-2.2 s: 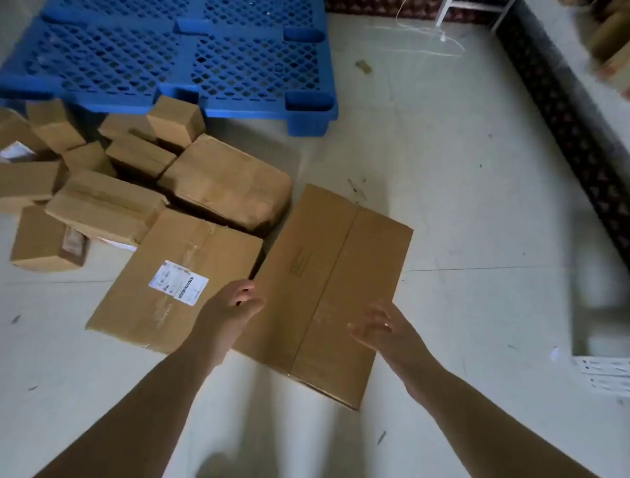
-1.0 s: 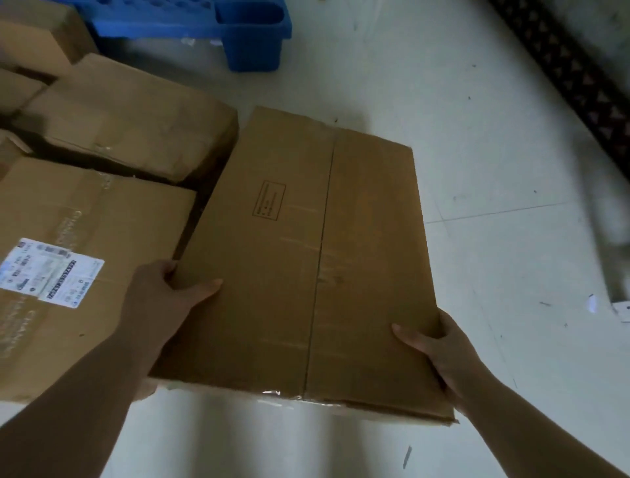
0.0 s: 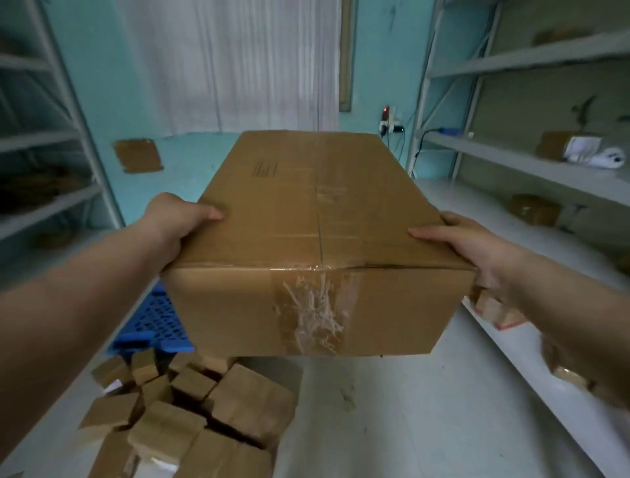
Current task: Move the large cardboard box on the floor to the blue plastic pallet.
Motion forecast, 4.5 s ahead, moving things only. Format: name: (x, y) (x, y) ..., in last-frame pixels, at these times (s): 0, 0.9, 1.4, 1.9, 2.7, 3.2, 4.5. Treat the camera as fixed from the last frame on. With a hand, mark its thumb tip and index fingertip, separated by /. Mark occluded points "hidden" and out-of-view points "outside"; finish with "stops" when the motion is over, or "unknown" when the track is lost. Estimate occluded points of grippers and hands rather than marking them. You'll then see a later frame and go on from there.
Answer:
large plain cardboard box: (317, 237) (304, 145) (297, 147) (285, 152) (278, 184) (279, 246) (277, 281)
left hand: (232, 212)/(209, 208) (249, 112)/(228, 113) (258, 116)/(235, 117) (250, 125)/(233, 126) (254, 161)/(238, 165) (253, 229)/(247, 235) (237, 206)/(229, 202)
right hand: (411, 232)/(410, 219) (361, 112)/(367, 110) (336, 118)/(339, 121) (318, 129)/(318, 132) (303, 165)/(303, 167) (297, 230)/(299, 230) (255, 201)/(256, 194)

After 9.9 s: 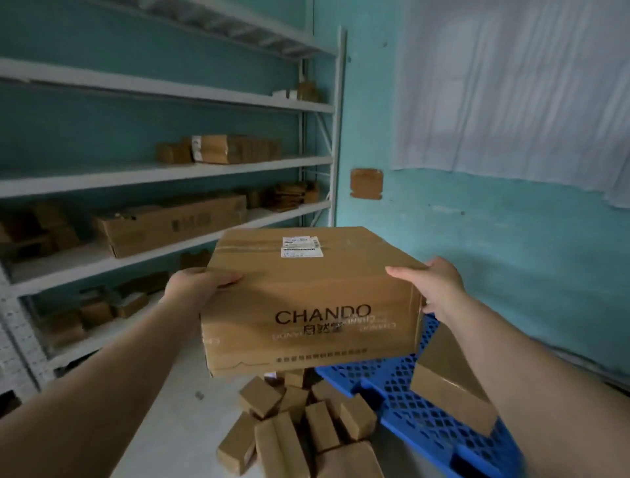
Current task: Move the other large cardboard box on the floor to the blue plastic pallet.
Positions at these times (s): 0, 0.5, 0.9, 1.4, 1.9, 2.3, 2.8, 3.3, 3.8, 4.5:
large CHANDO box with white label: (313, 296) (409, 175) (441, 173) (480, 171) (498, 189) (458, 195) (438, 184) (422, 207) (399, 269) (394, 352)
left hand: (241, 272)/(221, 273) (343, 70)/(301, 95) (381, 83)/(345, 98) (440, 107)/(412, 116) (475, 142)/(458, 150) (445, 162)/(422, 169) (449, 162)/(424, 169) (444, 195)/(422, 200) (413, 267)/(387, 267) (416, 368)/(393, 360)
right hand: (383, 265)/(415, 270) (539, 121)/(561, 131) (560, 91)/(584, 111) (573, 118)/(593, 128) (569, 145)/(577, 151) (510, 158)/(514, 161) (486, 153)/(481, 152) (462, 181)/(459, 182) (435, 254)/(432, 251) (426, 343)/(430, 337)

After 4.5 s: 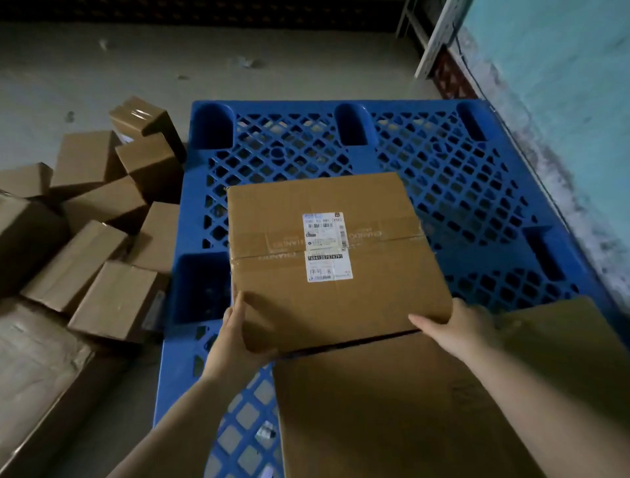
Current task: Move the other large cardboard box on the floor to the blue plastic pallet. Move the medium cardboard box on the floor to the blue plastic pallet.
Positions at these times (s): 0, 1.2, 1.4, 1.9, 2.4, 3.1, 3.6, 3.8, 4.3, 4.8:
large CHANDO box with white label: (333, 261) (351, 252) stops
worn medium cardboard box: (44, 384) (44, 384) (44, 384) (44, 384) (44, 384) (44, 384) (44, 384) (44, 384) (44, 384) (35, 412)

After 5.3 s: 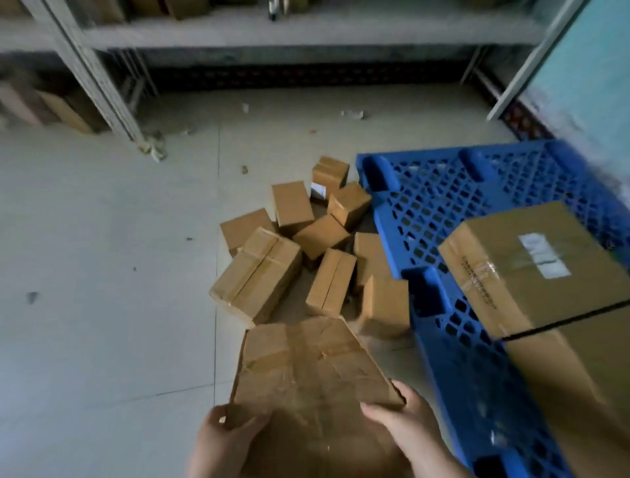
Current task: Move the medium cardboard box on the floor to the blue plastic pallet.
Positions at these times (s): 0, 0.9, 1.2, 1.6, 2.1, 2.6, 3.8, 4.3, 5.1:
worn medium cardboard box: (315, 399) hidden hidden hidden hidden hidden outside (590, 243) (569, 228)

